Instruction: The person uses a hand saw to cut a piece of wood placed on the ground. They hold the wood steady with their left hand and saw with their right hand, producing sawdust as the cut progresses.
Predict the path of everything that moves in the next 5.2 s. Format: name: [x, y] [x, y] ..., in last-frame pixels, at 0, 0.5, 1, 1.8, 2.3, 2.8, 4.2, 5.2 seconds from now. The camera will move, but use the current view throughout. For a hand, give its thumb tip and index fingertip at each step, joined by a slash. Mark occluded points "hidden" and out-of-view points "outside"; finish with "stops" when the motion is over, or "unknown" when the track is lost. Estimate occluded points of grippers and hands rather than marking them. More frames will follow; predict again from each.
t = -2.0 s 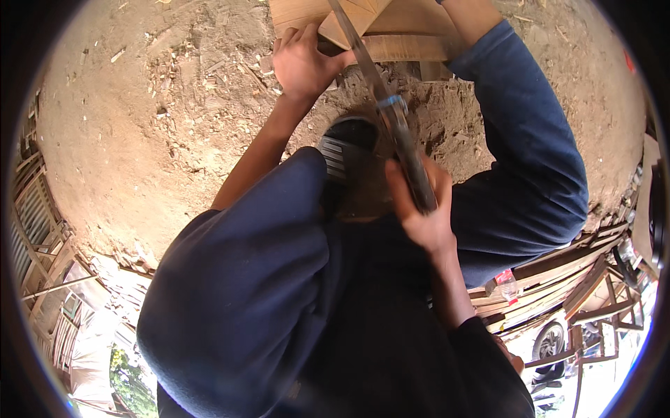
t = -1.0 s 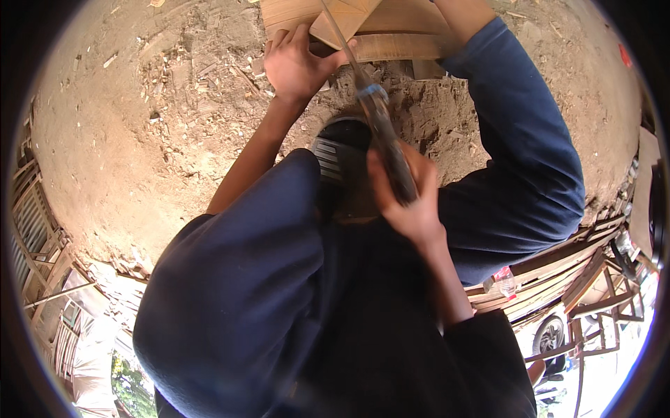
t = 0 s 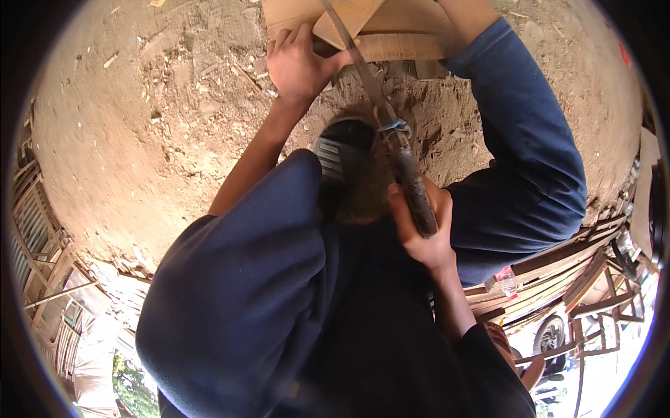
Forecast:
hand saw with dark wooden handle and blue tie: [393, 129] [385, 106] [367, 72] [370, 71] [391, 126] [382, 105] [386, 116] [348, 59]
left hand: [364, 55]/[315, 24] [354, 49]/[311, 20] [355, 44]/[314, 17] [355, 43]/[314, 19] [361, 48]/[314, 21] [356, 47]/[306, 38] [356, 46]/[316, 19] [351, 47]/[311, 23]
right hand: [389, 185]/[391, 186] [389, 172]/[388, 174] [371, 147]/[372, 143] [377, 144]/[377, 150] [393, 190]/[393, 189] [384, 175]/[385, 174] [385, 180]/[389, 185] [356, 137]/[359, 131]

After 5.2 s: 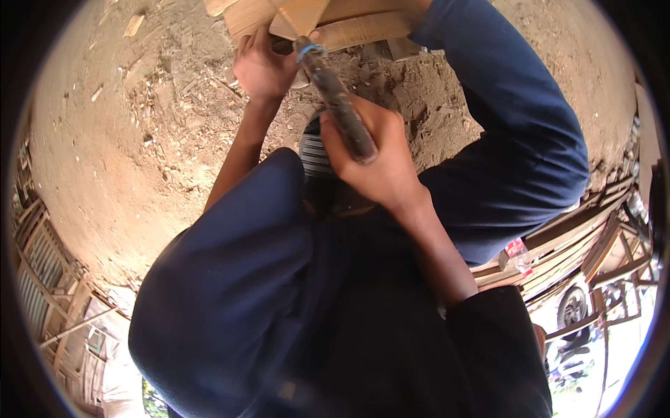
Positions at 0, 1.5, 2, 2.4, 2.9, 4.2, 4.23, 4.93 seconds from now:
hand saw with dark wooden handle and blue tie: [309, 52] [345, 81] [324, 54] [327, 53] [361, 106] [334, 63] [329, 51] [342, 83]
left hand: [319, 40]/[276, 24] [309, 44]/[269, 16] [327, 41]/[280, 18] [326, 44]/[278, 18] [327, 32]/[280, 10] [327, 40]/[279, 16] stops
right hand: [329, 127]/[332, 121] [355, 147]/[361, 154] [342, 122]/[349, 129] [345, 132]/[347, 132] [367, 169]/[370, 173] [361, 150]/[364, 153] [354, 144]/[356, 146] [357, 158]/[357, 153]

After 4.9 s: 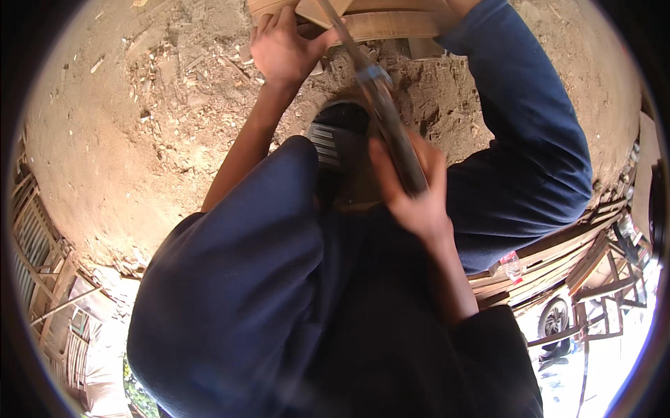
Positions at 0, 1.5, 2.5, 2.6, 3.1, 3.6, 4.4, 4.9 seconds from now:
hand saw with dark wooden handle and blue tie: [371, 75] [387, 98] [384, 76] [395, 113] [364, 50] [366, 49] [376, 67] [389, 108]
right hand: [377, 154]/[377, 149] [387, 162]/[384, 162] [380, 145]/[383, 150] [390, 167]/[392, 170] [376, 135]/[380, 141] [374, 133]/[379, 137] [377, 144]/[377, 145] [387, 172]/[390, 176]

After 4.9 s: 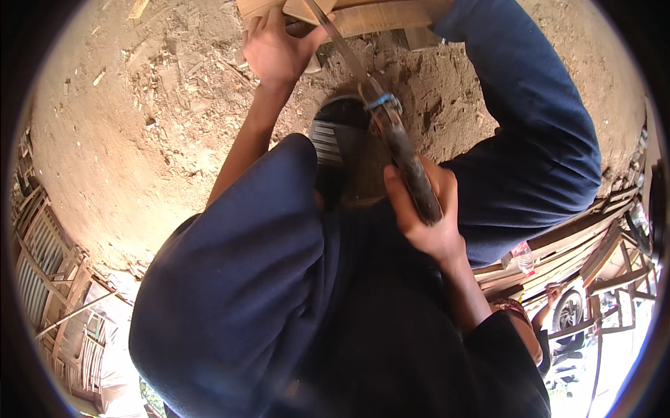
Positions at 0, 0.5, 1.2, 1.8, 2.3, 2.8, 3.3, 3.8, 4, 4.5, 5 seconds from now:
hand saw with dark wooden handle and blue tie: [381, 102] [348, 45] [371, 86] [355, 70] [378, 111] [356, 70] [334, 43] [365, 82] [359, 67] [331, 39] [376, 88]
left hand: [332, 24]/[288, 1] [330, 26]/[289, 7] [332, 26]/[287, 4] [335, 29]/[285, 12] [338, 23]/[289, 19] [336, 29]/[286, 19] [337, 28]/[287, 18] [332, 28]/[282, 15] [336, 28]/[287, 14] [334, 26]/[290, 12] [340, 27]/[288, 8]
right hand: [383, 167]/[387, 170] [369, 129]/[366, 120] [376, 154]/[380, 158] [366, 141]/[368, 144] [380, 172]/[381, 168] [376, 151]/[374, 147] [360, 131]/[361, 130] [367, 147]/[369, 146] [375, 147]/[375, 146] [360, 126]/[359, 120] [388, 157]/[388, 157]

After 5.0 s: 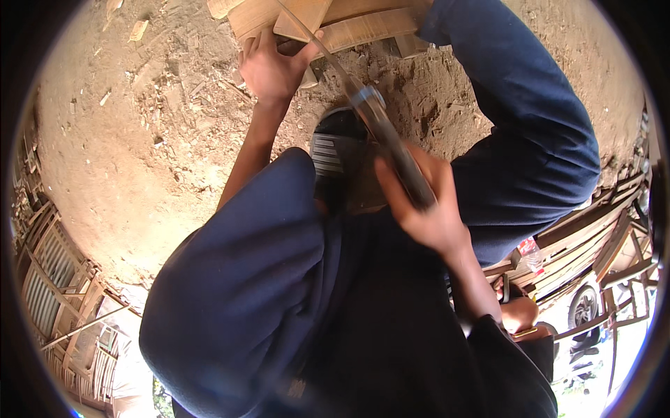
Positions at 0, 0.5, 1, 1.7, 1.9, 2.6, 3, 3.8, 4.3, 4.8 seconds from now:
hand saw with dark wooden handle and blue tie: [364, 97] [370, 113] [337, 63] [350, 93] [334, 70] [323, 53] [327, 59] [332, 63] [358, 97] [367, 118]
right hand: [380, 163]/[381, 163] [380, 176]/[383, 175] [359, 145]/[363, 145] [363, 159]/[364, 152] [351, 148]/[356, 148] [349, 137]/[352, 136] [355, 142]/[359, 145] [356, 143]/[357, 144] [368, 161]/[371, 162] [374, 170]/[379, 171]

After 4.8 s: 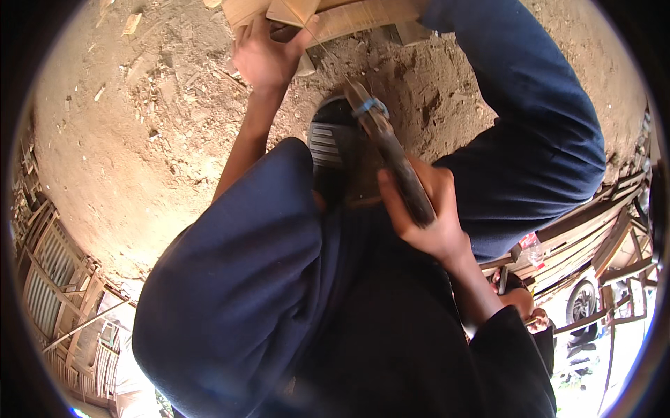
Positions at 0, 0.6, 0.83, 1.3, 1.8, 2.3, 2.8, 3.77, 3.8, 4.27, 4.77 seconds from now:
hand saw with dark wooden handle and blue tie: [367, 108] [330, 48] [361, 94] [339, 58] [334, 56] [374, 107] [351, 78] [329, 62] [347, 76] [375, 110] [351, 86]
left hand: [323, 27]/[277, 18] [322, 30]/[278, 13] [320, 23]/[281, 21] [318, 26]/[279, 24] [319, 25]/[278, 29] [321, 23]/[276, 17] [319, 25]/[281, 26] [312, 29]/[273, 36] [314, 26]/[276, 32] [322, 23]/[283, 24] [323, 31]/[276, 22]
right hand: [374, 163]/[380, 163] [358, 134]/[358, 131] [369, 151]/[375, 156] [363, 135]/[369, 142] [354, 137]/[362, 140] [382, 168]/[383, 165] [370, 155]/[369, 146] [348, 135]/[353, 134] [358, 145]/[363, 147] [381, 169]/[387, 174] [366, 158]/[372, 162]

